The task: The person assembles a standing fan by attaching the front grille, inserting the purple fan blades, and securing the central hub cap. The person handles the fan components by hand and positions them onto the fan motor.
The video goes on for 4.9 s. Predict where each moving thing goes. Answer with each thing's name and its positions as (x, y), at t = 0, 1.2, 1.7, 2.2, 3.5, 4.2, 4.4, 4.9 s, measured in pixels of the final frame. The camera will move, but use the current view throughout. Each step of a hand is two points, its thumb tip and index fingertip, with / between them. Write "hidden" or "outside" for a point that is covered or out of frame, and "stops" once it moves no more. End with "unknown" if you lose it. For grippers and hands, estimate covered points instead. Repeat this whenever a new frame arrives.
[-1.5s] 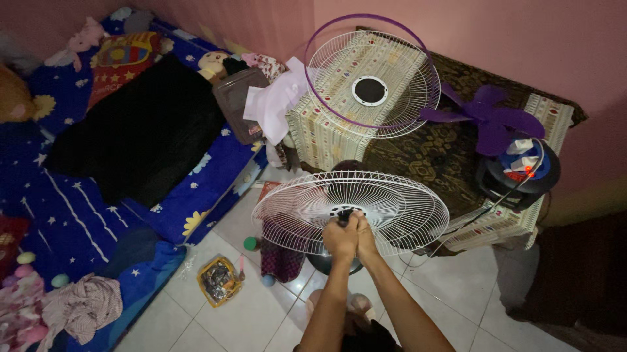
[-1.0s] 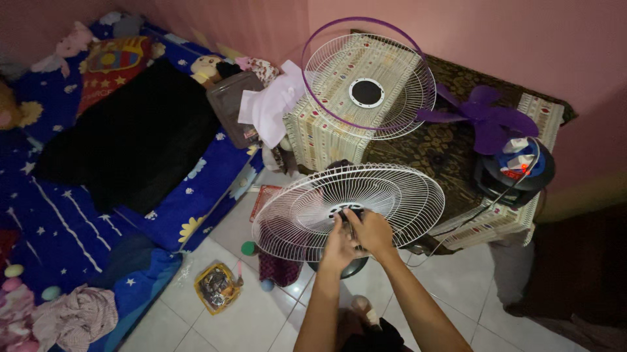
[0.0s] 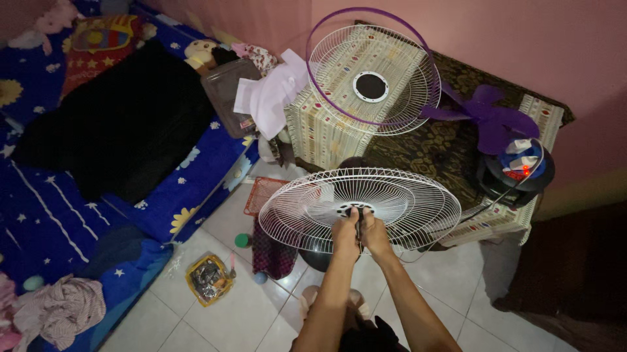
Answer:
right hand: (368, 209)/(363, 232) (352, 208)/(368, 224) (355, 216)/(361, 214) (365, 209)/(362, 225) (363, 211)/(364, 224) (354, 210)/(371, 220) (355, 210)/(369, 223) (359, 208)/(367, 226)

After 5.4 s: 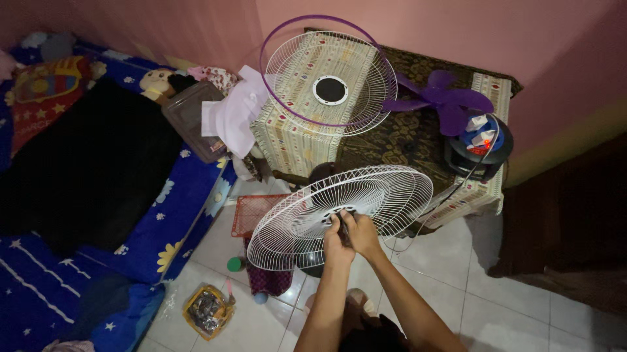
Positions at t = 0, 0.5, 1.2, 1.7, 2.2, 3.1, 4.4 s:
purple fan blades: (440, 98) (440, 98) (440, 98) (440, 98) (440, 98) (440, 98) (426, 105)
left hand: (333, 216)/(341, 214) (337, 213)/(344, 213) (345, 210)/(343, 218) (348, 209)/(341, 221) (336, 229)/(339, 232) (399, 190)/(393, 183) (439, 158)/(437, 159)
right hand: (345, 212)/(347, 226) (350, 211)/(347, 228) (355, 212)/(341, 220) (356, 210)/(342, 218) (348, 234)/(356, 243) (432, 183)/(424, 189) (441, 136)/(429, 150)

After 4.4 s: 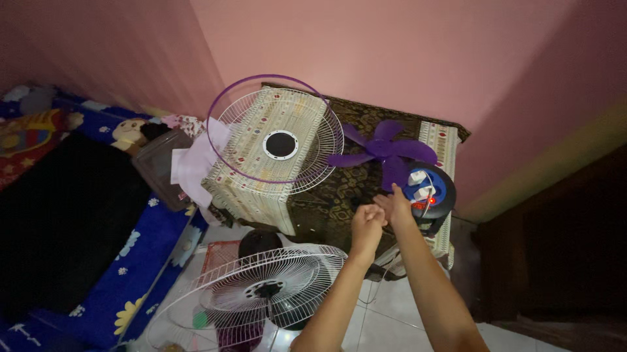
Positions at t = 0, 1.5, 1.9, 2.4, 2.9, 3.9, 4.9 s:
purple fan blades: (381, 149) (393, 175) (338, 238) (303, 291) (295, 321) (305, 337) (272, 313)
left hand: (381, 210)/(380, 210) (305, 255)/(312, 243) (256, 322)/(261, 305) outside/(220, 341) (229, 346)/(233, 339) (219, 339)/(219, 331) (228, 318)/(227, 308)
right hand: (395, 181)/(387, 193) (420, 269)/(408, 274) (384, 330)/(366, 333) (333, 343)/(333, 342) (280, 347)/(320, 321) (293, 327)/(338, 306) (255, 318)/(300, 290)

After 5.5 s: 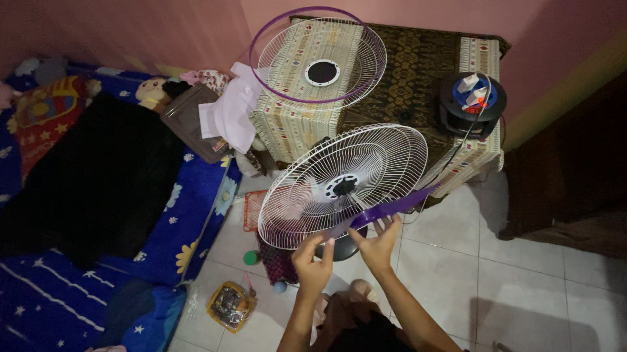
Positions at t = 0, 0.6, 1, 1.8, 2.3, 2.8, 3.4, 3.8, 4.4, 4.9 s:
purple fan blades: (368, 217) (357, 210) (355, 202) (352, 196) stops
left hand: (330, 240)/(326, 234) (316, 230)/(311, 226) (308, 216)/(305, 209) (320, 216)/(308, 203) (325, 224)/(322, 215) (325, 219)/(321, 211) (340, 212)/(331, 196) (343, 211)/(330, 207) (351, 206)/(352, 200) (337, 215)/(306, 207)
right hand: (349, 227)/(387, 208) (338, 224)/(374, 199) (334, 216)/(370, 187) (337, 203)/(365, 207) (369, 215)/(369, 216) (358, 219)/(378, 200) (351, 205)/(372, 192) (348, 207)/(389, 175) (353, 218)/(353, 211) (342, 210)/(326, 228)

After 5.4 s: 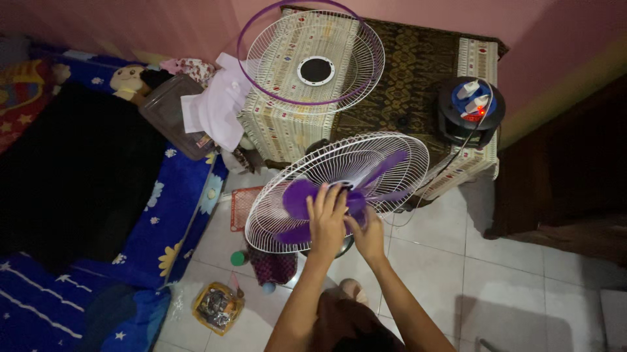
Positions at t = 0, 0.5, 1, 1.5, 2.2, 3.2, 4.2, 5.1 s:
left hand: (345, 210)/(344, 192) (331, 234)/(322, 227) (316, 217)/(298, 206) (324, 228)/(285, 221) (345, 213)/(350, 214) (348, 216)/(351, 220) stops
right hand: (346, 218)/(355, 209) (342, 218)/(330, 220) (345, 207)/(342, 226) (364, 201)/(376, 209) (358, 217)/(370, 209) (355, 224)/(352, 224) (360, 217)/(365, 199) (359, 214)/(362, 198)

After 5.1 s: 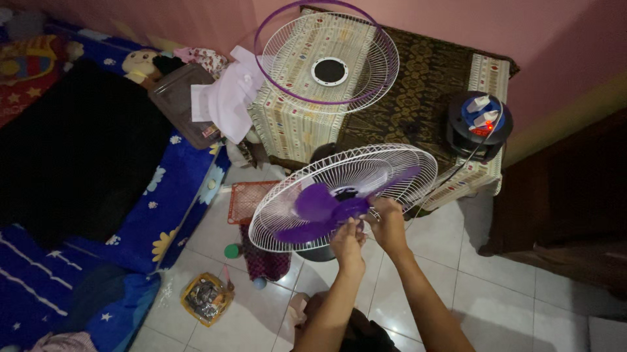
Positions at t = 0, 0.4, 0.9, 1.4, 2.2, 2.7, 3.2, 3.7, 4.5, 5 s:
purple fan blades: (351, 210) (357, 207) (353, 209) (355, 207) (373, 208) (368, 211) (360, 211) (361, 209) (354, 202) (349, 197)
standing fan with white rear grille: (343, 196) (343, 196) (343, 196) (343, 196) (341, 173) (345, 179) (348, 186) (351, 189) (350, 185) (347, 180)
left hand: (352, 219)/(358, 222) (356, 222)/(363, 232) (328, 218)/(328, 212) (335, 219)/(334, 209) (313, 191)/(313, 178) (315, 190)/(318, 170) (343, 172)/(346, 151) (350, 187)/(349, 165) (350, 181)/(350, 157) (345, 174)/(346, 150)
right hand: (363, 215)/(368, 200) (358, 226)/(360, 221) (357, 222)/(371, 214) (354, 221)/(359, 219) (368, 221)/(372, 219) (352, 231)/(385, 205) (342, 224)/(378, 209) (343, 216)/(372, 207) (337, 218)/(372, 195) (335, 215)/(365, 185)

